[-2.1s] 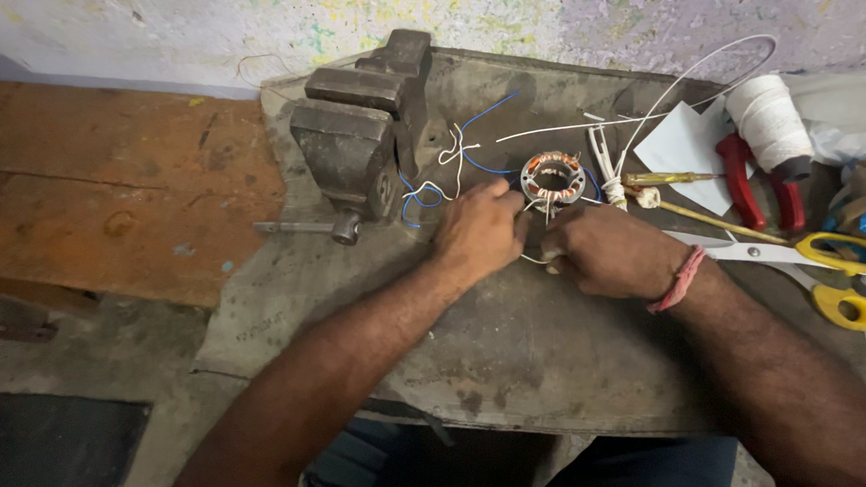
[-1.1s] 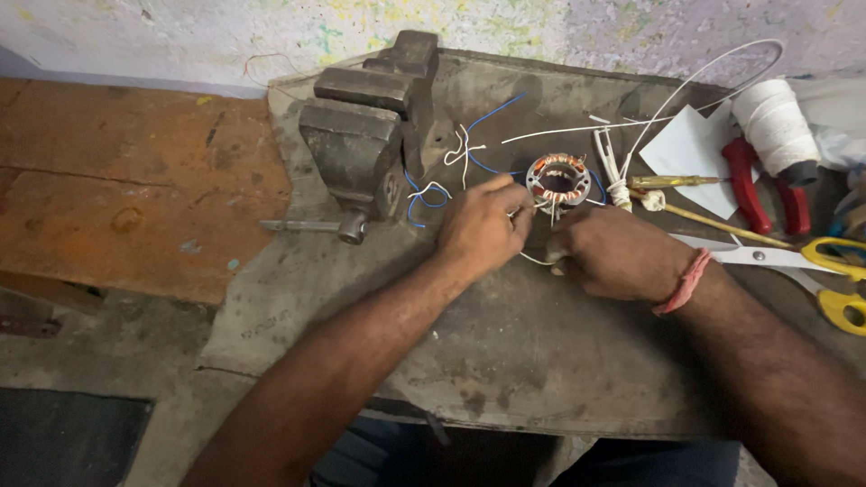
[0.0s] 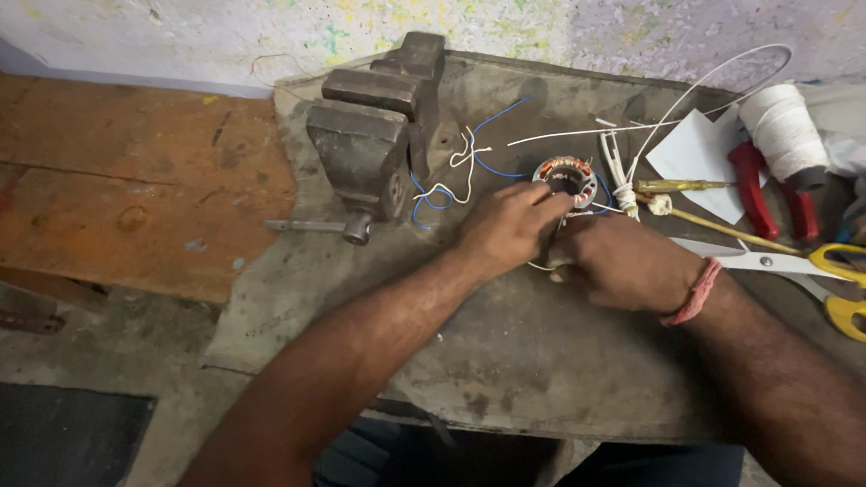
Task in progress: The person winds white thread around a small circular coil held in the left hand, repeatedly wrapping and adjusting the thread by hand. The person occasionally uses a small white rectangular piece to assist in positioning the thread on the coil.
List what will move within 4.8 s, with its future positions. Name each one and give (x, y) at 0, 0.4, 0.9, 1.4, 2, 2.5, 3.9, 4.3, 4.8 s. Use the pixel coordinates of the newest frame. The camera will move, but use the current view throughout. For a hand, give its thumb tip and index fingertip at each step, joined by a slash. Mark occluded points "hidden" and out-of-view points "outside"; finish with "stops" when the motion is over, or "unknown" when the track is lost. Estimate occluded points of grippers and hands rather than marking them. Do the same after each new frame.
length of white thread: (539, 265) (536, 266) (538, 263) (547, 267) (551, 267) (557, 251) (555, 224) (569, 222) (648, 128)
left hand: (544, 223)/(569, 202) (557, 210)/(557, 193) (539, 227)/(557, 210) (547, 221)/(556, 211) (548, 216)/(559, 208) (545, 220)/(553, 214) (549, 194)/(555, 190) (555, 225)/(574, 209) (534, 219)/(573, 181)
right hand: (569, 281)/(556, 269) (559, 283)/(554, 272) (569, 277)/(553, 256) (566, 189)/(549, 183) (562, 181)/(564, 181) (601, 148)/(599, 130) (582, 193)/(569, 191) (588, 177)/(579, 170) (754, 70)/(733, 66)

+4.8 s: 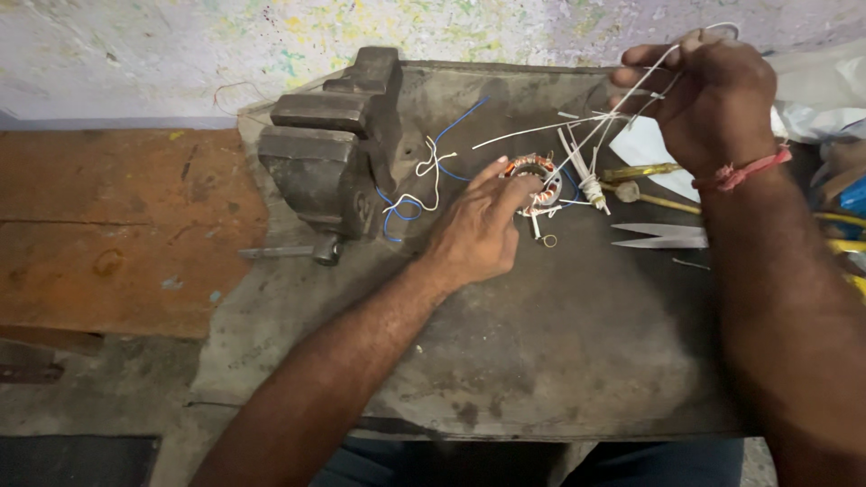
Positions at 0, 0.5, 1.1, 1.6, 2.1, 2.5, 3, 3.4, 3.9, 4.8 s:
length of white thread: (605, 120) (570, 185) (556, 179) (558, 166) (557, 163) (556, 162) (558, 162) (546, 168) (517, 182) (465, 276)
left hand: (503, 222)/(535, 181) (518, 213)/(534, 176) (532, 212)/(530, 199) (526, 215)/(526, 200) (516, 208)/(527, 196) (517, 216)/(533, 192) (519, 221)/(533, 197) (507, 194)/(515, 162) (515, 186)/(519, 175) (473, 161)/(477, 159)
right hand: (699, 54)/(678, 52) (583, 172)/(587, 160) (558, 189)/(568, 171) (552, 176)/(561, 155) (545, 174)/(567, 157) (546, 172)/(565, 156) (550, 172)/(571, 154) (538, 177)/(556, 167) (515, 206)/(510, 197) (527, 217)/(531, 194)

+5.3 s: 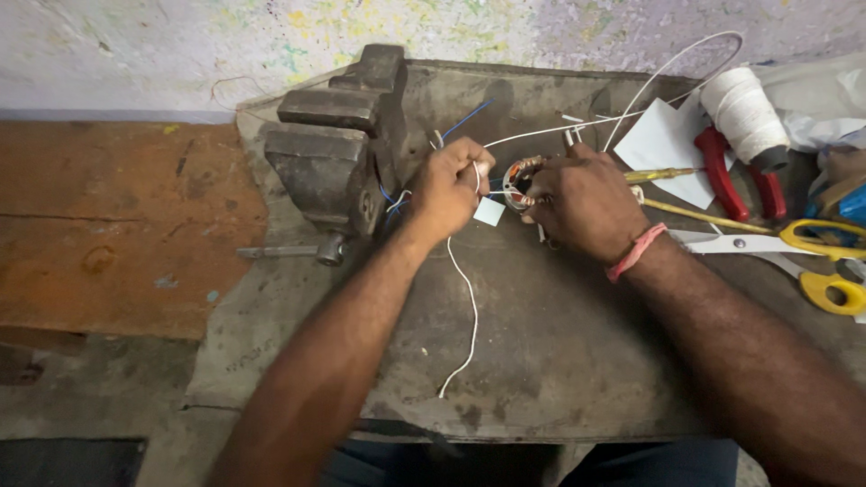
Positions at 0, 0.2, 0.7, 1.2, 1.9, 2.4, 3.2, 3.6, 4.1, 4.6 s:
length of white thread: (464, 276) (465, 280) (477, 288) (380, 162) (507, 192) (510, 194) (504, 196) (502, 200) (515, 223) (516, 217)
left hand: (483, 165)/(491, 164) (481, 192)/(491, 192) (484, 236)/(496, 227) (292, 118)/(284, 102) (518, 179)/(520, 170) (512, 198)/(514, 189) (517, 195)/(513, 183) (517, 199)/(511, 195) (519, 232)/(509, 224) (520, 225)/(507, 217)
right hand: (532, 216)/(535, 203) (530, 217)/(536, 202) (522, 228)/(515, 203) (500, 240)/(504, 227) (491, 274)/(482, 256) (529, 216)/(537, 204) (537, 182)/(538, 184) (542, 188)/(540, 193) (564, 149)/(572, 146) (556, 180)/(543, 174)

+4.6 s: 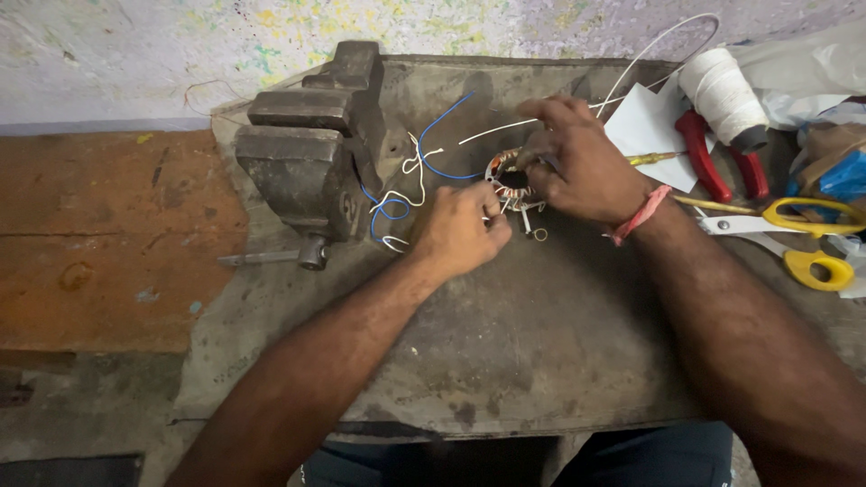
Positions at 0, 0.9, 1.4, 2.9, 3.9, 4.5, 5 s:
length of white thread: (499, 211) (497, 209) (584, 128) (537, 154) (518, 174) (533, 154) (531, 169)
left hand: (504, 220)/(490, 212) (511, 207)/(499, 199) (488, 191)/(477, 188) (489, 200)/(497, 190) (493, 204)/(494, 197) (495, 194)/(502, 185) (500, 200)/(515, 186)
right hand: (537, 171)/(524, 166) (519, 183)/(514, 174) (705, 44)/(709, 29) (571, 103)/(569, 102) (528, 158)/(542, 148) (552, 101)/(535, 118) (526, 117)/(534, 148)

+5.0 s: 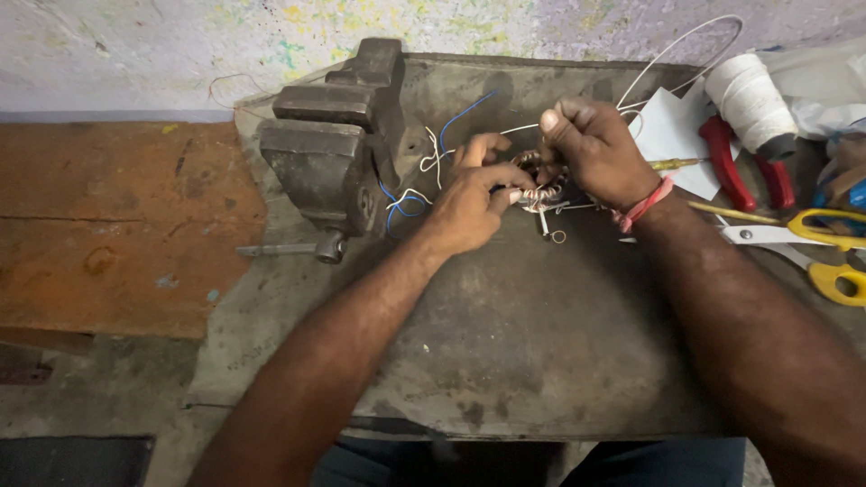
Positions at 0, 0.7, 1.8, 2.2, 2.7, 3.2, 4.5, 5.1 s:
small circular copper-wound coil: (539, 180) (534, 182) (532, 178) (534, 181) (532, 179) (536, 180) (534, 177) (515, 171)
length of white thread: (547, 169) (542, 184) (540, 183) (542, 186) (541, 183) (551, 192) (528, 198) (531, 219)
left hand: (514, 199)/(530, 186) (514, 203)/(524, 191) (508, 200)/(521, 190) (515, 196)/(521, 189) (514, 198)/(520, 188) (521, 210)/(531, 188) (523, 172)/(525, 163) (508, 162)/(509, 134)
right hand: (543, 117)/(550, 149) (540, 123)/(557, 145) (547, 116)/(563, 140) (552, 112)/(563, 139) (559, 111)/(564, 137) (564, 189)/(565, 209) (527, 249)/(541, 235) (523, 257)/(545, 247)

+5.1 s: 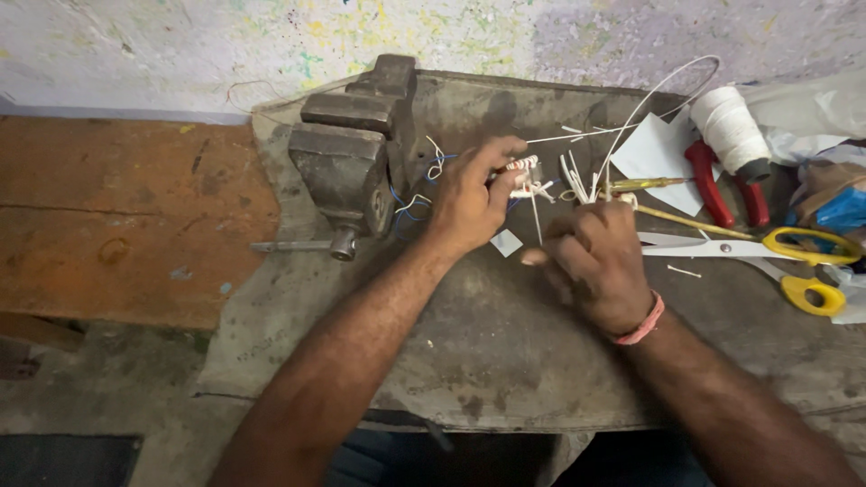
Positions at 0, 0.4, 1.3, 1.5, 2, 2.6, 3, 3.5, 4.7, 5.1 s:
small circular copper-wound coil: (522, 177) (524, 164) (515, 189) (515, 186) (517, 183) (522, 185) (521, 185) (523, 186) (506, 170) (506, 170)
length of white thread: (537, 221) (525, 217) (521, 230) (532, 229) (545, 223) (529, 223) (524, 227) (524, 227) (534, 243) (548, 225)
left hand: (516, 169)/(518, 143) (501, 159)/(497, 125) (507, 199)/(516, 175) (512, 209)/(511, 176) (508, 201)/(514, 158) (506, 201)/(518, 164) (504, 205)/(516, 168) (504, 201)/(516, 164) (514, 251)/(529, 233) (506, 233)/(518, 223)
right hand: (528, 255)/(550, 246) (520, 266)/(541, 254) (525, 273)/(556, 277) (541, 262)/(573, 270) (557, 253)/(583, 261) (541, 280)/(552, 275) (537, 285)/(555, 279) (534, 286)/(547, 281) (587, 261)/(574, 239) (726, 207)/(712, 201)

